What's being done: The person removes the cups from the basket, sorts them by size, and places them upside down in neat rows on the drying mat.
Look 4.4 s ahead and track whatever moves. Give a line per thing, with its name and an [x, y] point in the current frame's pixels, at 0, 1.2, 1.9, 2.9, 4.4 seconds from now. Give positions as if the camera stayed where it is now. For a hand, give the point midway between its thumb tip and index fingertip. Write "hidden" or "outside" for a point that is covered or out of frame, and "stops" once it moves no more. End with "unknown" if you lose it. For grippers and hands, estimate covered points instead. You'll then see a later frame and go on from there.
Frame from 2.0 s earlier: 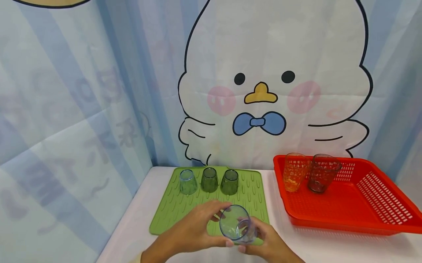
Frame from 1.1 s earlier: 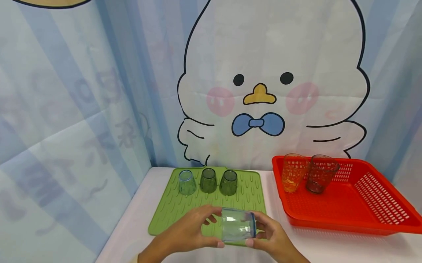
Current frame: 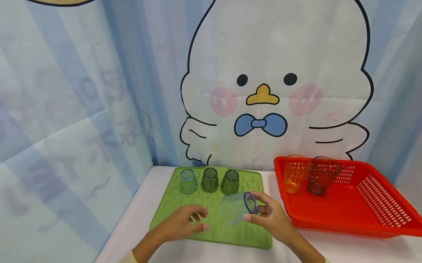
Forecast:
short clear blue cup: [239, 207] [242, 191] [248, 188] [253, 184] [252, 184]
left hand: [210, 219] [181, 212] [180, 216] stops
right hand: [246, 203] [242, 183] [248, 181] [254, 178] [248, 210]

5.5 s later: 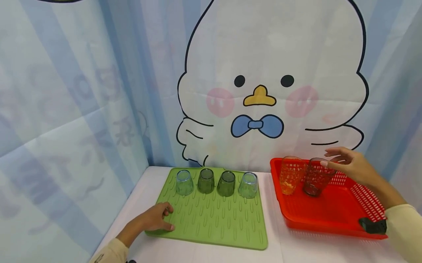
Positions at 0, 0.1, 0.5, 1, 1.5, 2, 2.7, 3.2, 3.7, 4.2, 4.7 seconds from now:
tall smoky gray cup: [317, 178] [317, 178] [317, 178] [318, 177] [325, 177] [332, 170] [289, 185] [254, 206] [230, 219] [224, 221] [220, 219]
left hand: [175, 219] [175, 219] [175, 219] [175, 219] [176, 218] [176, 211] [194, 208] [207, 210] [222, 218] [223, 218] [219, 214]
right hand: [324, 158] [325, 159] [324, 165] [321, 170] [326, 171] [334, 163] [291, 181] [255, 204] [233, 218] [227, 218] [225, 220]

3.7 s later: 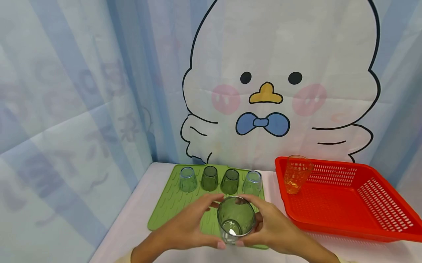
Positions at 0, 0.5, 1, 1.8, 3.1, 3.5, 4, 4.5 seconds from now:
tall smoky gray cup: [235, 219] [228, 220] [224, 218] [224, 212] [226, 214] [227, 215] [226, 217] [222, 218]
left hand: [226, 217] [227, 217] [224, 213] [221, 207] [209, 208] [207, 211] [205, 215] [203, 219]
right hand: [237, 217] [231, 217] [229, 219] [223, 228] [241, 216] [242, 213] stops

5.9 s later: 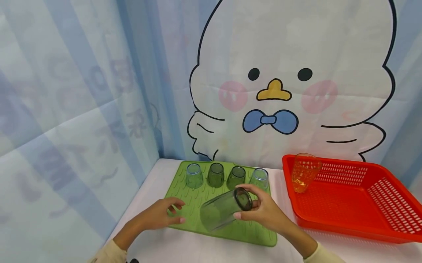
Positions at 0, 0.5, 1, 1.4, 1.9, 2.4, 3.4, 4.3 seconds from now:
tall smoky gray cup: [225, 208] [215, 200] [204, 193] [197, 192] [194, 192] stops
right hand: [236, 199] [223, 189] [209, 182] [201, 180] [194, 179] [192, 180] [210, 177] [292, 153]

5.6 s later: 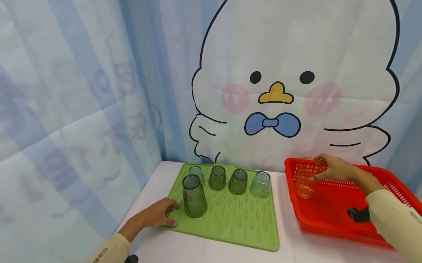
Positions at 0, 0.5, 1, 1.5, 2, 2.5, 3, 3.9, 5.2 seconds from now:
tall clear yellow cup: [308, 178] [313, 172] [309, 172] [294, 180] [270, 201] [254, 215] [242, 222] [236, 219] [238, 214]
left hand: [180, 215] [183, 214] [186, 215] [198, 218] [210, 219] [224, 215] [238, 216] [236, 214] [231, 208]
right hand: [312, 170] [315, 165] [311, 163] [297, 173] [273, 197] [255, 211] [244, 218] [240, 217] [244, 226]

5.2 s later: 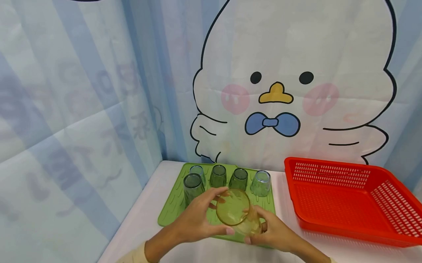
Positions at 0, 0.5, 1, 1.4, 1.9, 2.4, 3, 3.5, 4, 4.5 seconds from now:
tall clear yellow cup: [239, 212] [242, 212] [244, 214] [243, 215] [238, 214] [236, 211] [239, 207] [238, 202] [233, 198] [229, 193]
left hand: [232, 205] [226, 206] [224, 209] [220, 212] [219, 216] [208, 218] [188, 218] [183, 211] stops
right hand: [245, 224] [254, 217] [257, 213] [258, 213] [256, 207] [254, 201] [251, 196] [245, 190] [237, 185] [230, 182]

